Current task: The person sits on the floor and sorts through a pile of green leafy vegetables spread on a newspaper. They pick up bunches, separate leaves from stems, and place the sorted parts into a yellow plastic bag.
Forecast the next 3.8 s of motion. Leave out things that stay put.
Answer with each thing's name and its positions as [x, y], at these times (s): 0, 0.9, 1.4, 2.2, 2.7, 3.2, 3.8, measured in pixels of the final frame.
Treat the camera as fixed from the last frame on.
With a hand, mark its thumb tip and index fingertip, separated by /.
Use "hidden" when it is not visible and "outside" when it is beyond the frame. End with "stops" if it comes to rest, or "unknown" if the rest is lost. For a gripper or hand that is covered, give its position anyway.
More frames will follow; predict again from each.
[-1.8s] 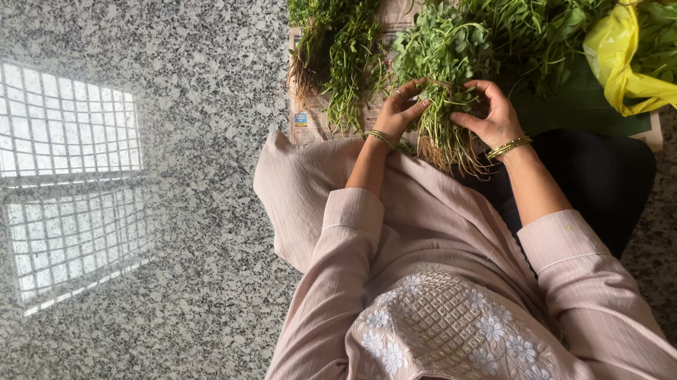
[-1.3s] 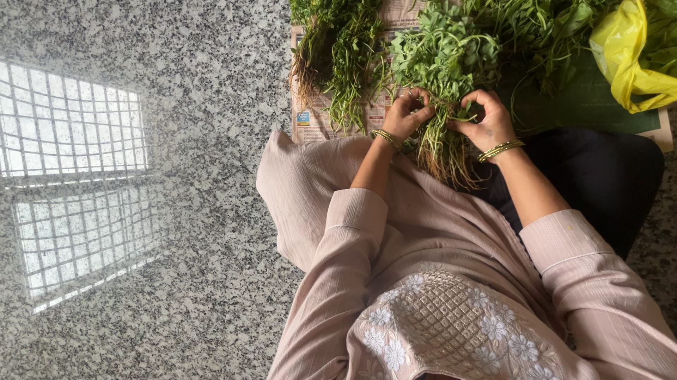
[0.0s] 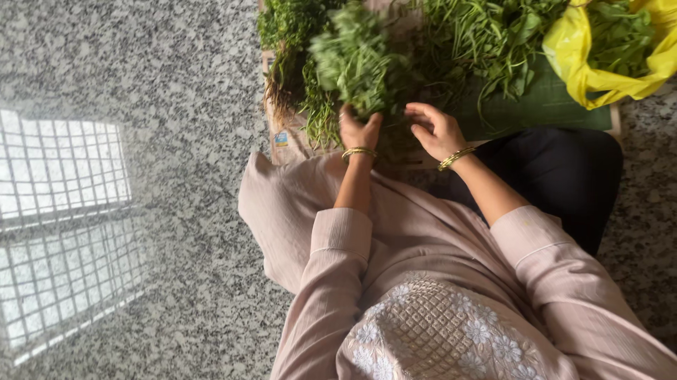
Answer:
bunch of fenugreek greens: [362, 72] [354, 83] stops
pile of loose leafy stems: [489, 40] [492, 7] outside [495, 1] stops
left hand: [378, 115]/[350, 104] [371, 125]/[342, 92] [372, 128]/[343, 96] stops
right hand: [412, 128]/[408, 106] [457, 61]/[449, 52] outside [507, 103]/[493, 104] [467, 122]/[463, 128] [504, 157]/[503, 158] [439, 60]/[435, 48]

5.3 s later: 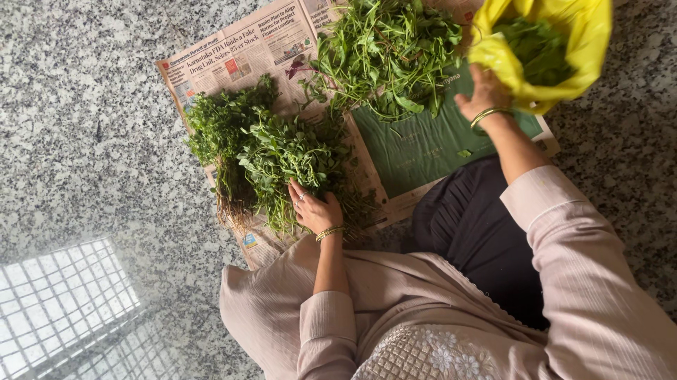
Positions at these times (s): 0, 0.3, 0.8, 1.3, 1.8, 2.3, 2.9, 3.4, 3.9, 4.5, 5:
pile of loose leafy stems: [386, 55] [386, 55] [381, 52] [319, 49] [331, 67] [331, 67] [338, 84] [312, 107] [306, 88] stops
yellow plastic bag of leaves: [540, 47] [583, 29] [539, 28] stops
pink newspaper with green advert: [347, 111] [347, 111] [347, 111] [347, 111] [347, 111] [338, 111] [324, 132] [334, 127] [357, 87] [363, 92] [355, 95]
left hand: [327, 196]/[287, 179] [327, 195]/[287, 179] [332, 196]/[293, 181] [335, 193]/[296, 178] [333, 193]/[294, 179] [331, 188]/[295, 172] [327, 179]/[294, 165] stops
right hand: [461, 98]/[476, 65] [481, 77]/[507, 45] [420, 34]/[436, 12] [314, 95]/[320, 60] [447, 36]/[470, 13] [451, 14]/[449, 6] [448, 29]/[443, 23] [465, 19]/[458, 14] outside [470, 55]/[467, 29] [523, 122]/[512, 103]

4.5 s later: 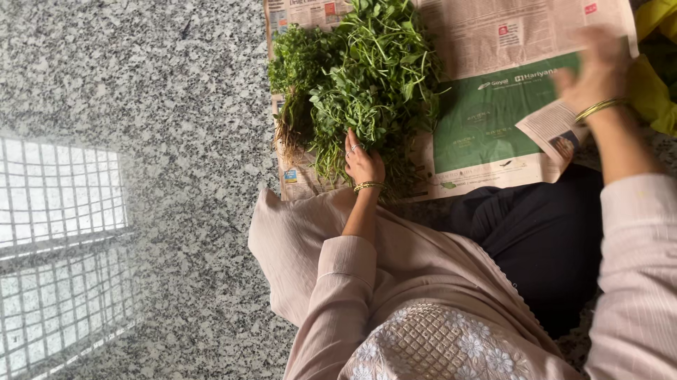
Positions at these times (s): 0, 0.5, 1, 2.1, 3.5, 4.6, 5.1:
pile of loose leafy stems: [394, 53] [394, 53] [394, 53] [381, 45] stops
pink newspaper with green advert: [439, 82] [422, 84] stops
broad green leaf on a stalk: hidden hidden hidden hidden [456, 72] [406, 110] [442, 81]
left hand: [372, 152]/[347, 129] [371, 150]/[346, 128] [369, 154]/[344, 129] [375, 151]/[344, 130] [376, 142]/[353, 116] [400, 136]/[399, 133] [404, 136]/[403, 130]
right hand: [561, 80]/[569, 53] [580, 166]/[576, 145] [494, 134]/[495, 126] [425, 14]/[420, 11] [454, 93]/[456, 90] [407, 132]/[406, 128] [439, 103]/[439, 101]

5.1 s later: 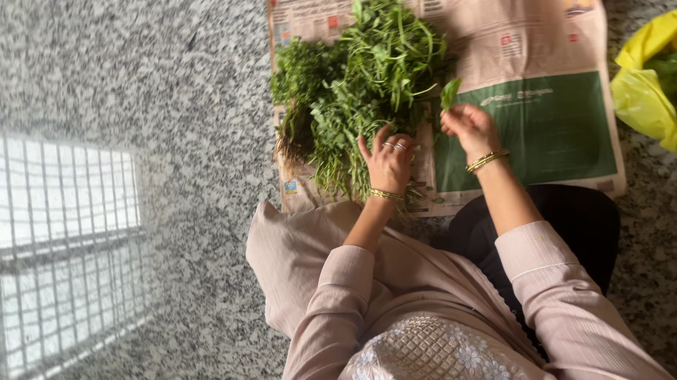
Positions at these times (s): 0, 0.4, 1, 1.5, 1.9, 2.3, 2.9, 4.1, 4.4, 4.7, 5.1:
broad green leaf on a stalk: [450, 94] [667, 51] hidden hidden hidden hidden hidden hidden hidden hidden hidden
small fenugreek sprig: hidden hidden hidden hidden hidden hidden hidden hidden [345, 127] [336, 109] [350, 114]
left hand: [411, 147]/[410, 141] [405, 134]/[399, 129] [405, 152]/[402, 153] [364, 158]/[354, 141] [350, 144]/[343, 136] [340, 141]/[337, 139] [372, 155]/[371, 150] [353, 134]/[354, 135] [341, 131]/[343, 138] [334, 127]/[331, 126] [325, 122]/[323, 114]
right hand: [446, 115]/[446, 114] [633, 73]/[639, 76] [556, 86]/[610, 51] [399, 149]/[396, 135] [392, 173]/[382, 152] [397, 168]/[396, 150] [396, 179]/[392, 164] [396, 189]/[390, 164] [392, 195]/[383, 171] [394, 191]/[386, 169] [390, 187]/[381, 165]

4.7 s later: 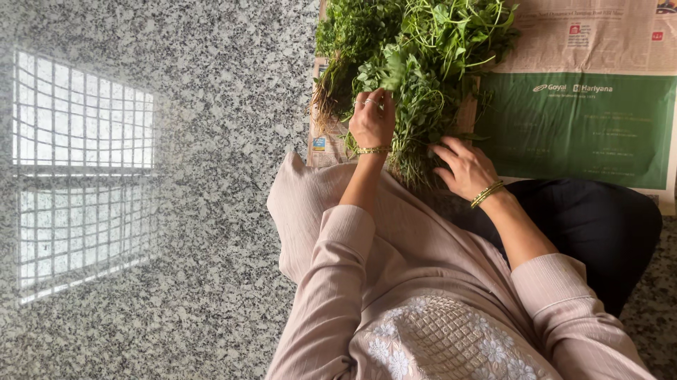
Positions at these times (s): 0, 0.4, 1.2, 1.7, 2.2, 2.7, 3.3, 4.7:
small fenugreek sprig: [392, 74] [421, 74] [491, 118] [492, 118] [485, 117] [474, 118] stops
left hand: [386, 94]/[382, 93] [391, 80]/[390, 69] [471, 139]/[469, 137] [481, 146]/[476, 133] [471, 134]/[474, 133] [471, 134]/[466, 140] [470, 137]/[469, 143] [465, 138]/[462, 142]
right hand: [437, 172]/[433, 147] [436, 167]/[431, 141] [484, 139]/[498, 131] [495, 133]/[493, 129] [494, 136]/[484, 132] [477, 134]/[476, 131] [479, 133]/[477, 132] [474, 128]/[469, 133]

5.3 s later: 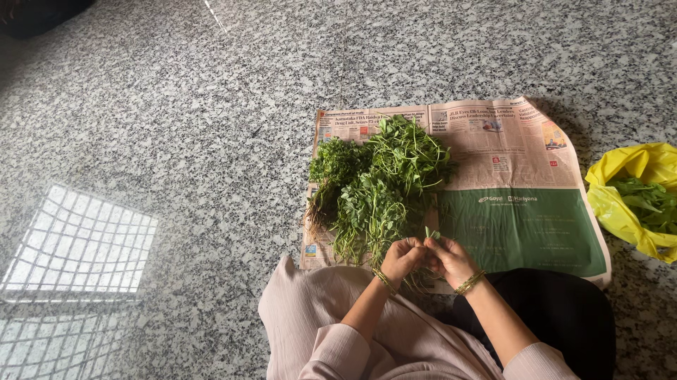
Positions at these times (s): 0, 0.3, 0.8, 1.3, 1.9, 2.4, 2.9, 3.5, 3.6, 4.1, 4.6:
small fenugreek sprig: [432, 235] [432, 236] [437, 237] [523, 211] [505, 222] [501, 221] stops
right hand: [430, 242]/[429, 248] [429, 243]/[427, 247] [432, 240]/[427, 242] [517, 211]/[512, 206] [498, 221]/[492, 218] [493, 221]/[488, 219] stops

